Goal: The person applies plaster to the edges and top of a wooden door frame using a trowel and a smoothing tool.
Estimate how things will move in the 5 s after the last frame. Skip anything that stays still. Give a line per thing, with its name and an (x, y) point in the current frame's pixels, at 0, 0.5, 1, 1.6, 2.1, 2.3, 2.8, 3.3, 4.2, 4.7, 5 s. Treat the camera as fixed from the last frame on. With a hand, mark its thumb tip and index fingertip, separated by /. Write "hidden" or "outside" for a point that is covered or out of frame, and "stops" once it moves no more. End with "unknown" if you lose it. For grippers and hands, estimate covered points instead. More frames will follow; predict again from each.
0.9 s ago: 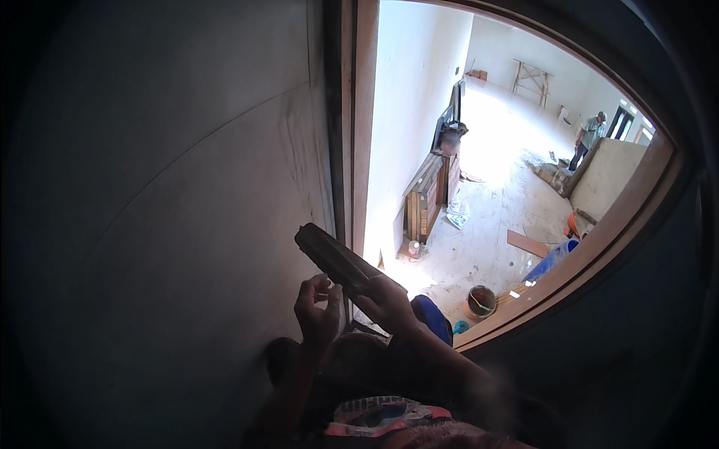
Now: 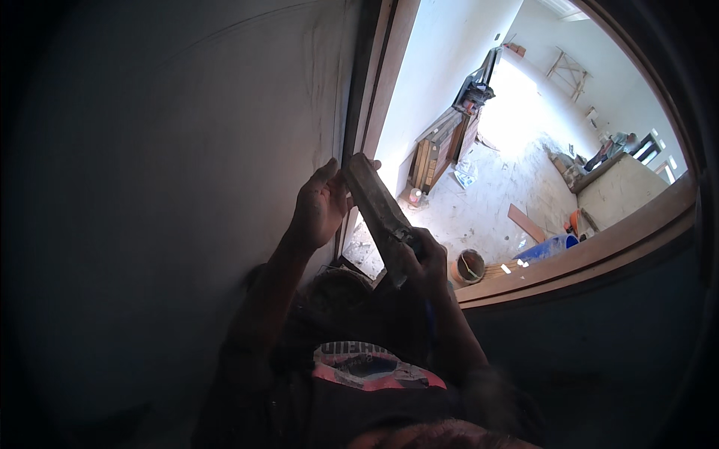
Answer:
long rectangular plastering trowel: (381, 216) (392, 213) (412, 196) (511, 128) hidden hidden hidden hidden hidden hidden hidden
left hand: (330, 157)/(367, 158) (329, 158)/(367, 155) (335, 154)/(371, 145) (355, 102)/(380, 59) (269, 33)/outside (275, 34)/(287, 2) (286, 39)/(293, 9) (290, 45)/(291, 13) (289, 42)/(293, 12) (286, 44)/(290, 14) (284, 38)/(292, 10)
right hand: (402, 246)/(403, 234) (413, 248)/(419, 237) (435, 238)/(437, 223) (504, 182)/(520, 167) outside unknown

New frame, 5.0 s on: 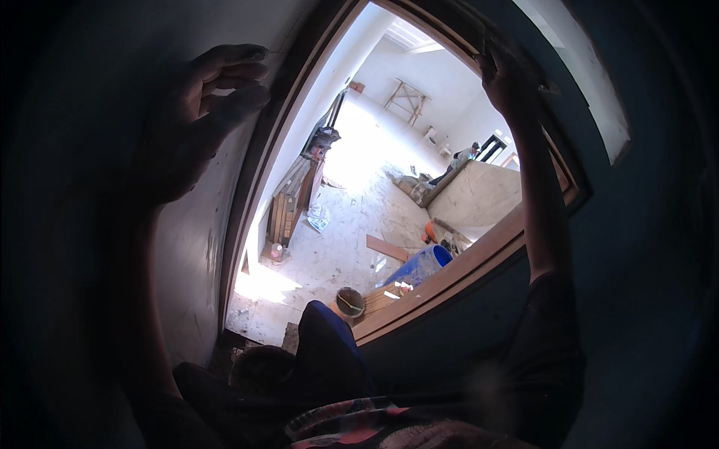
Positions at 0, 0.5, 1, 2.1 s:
long rectangular plastering trowel: (508, 56) (527, 81) (489, 32) (563, 149)
left hand: (257, 97)/(259, 58) (259, 99)/(259, 61) (257, 105)/(257, 64) (244, 110)/(245, 71)
right hand: (480, 54)/(486, 38) (498, 75)/(504, 60) (460, 31)/(462, 12) (536, 127)/(544, 110)

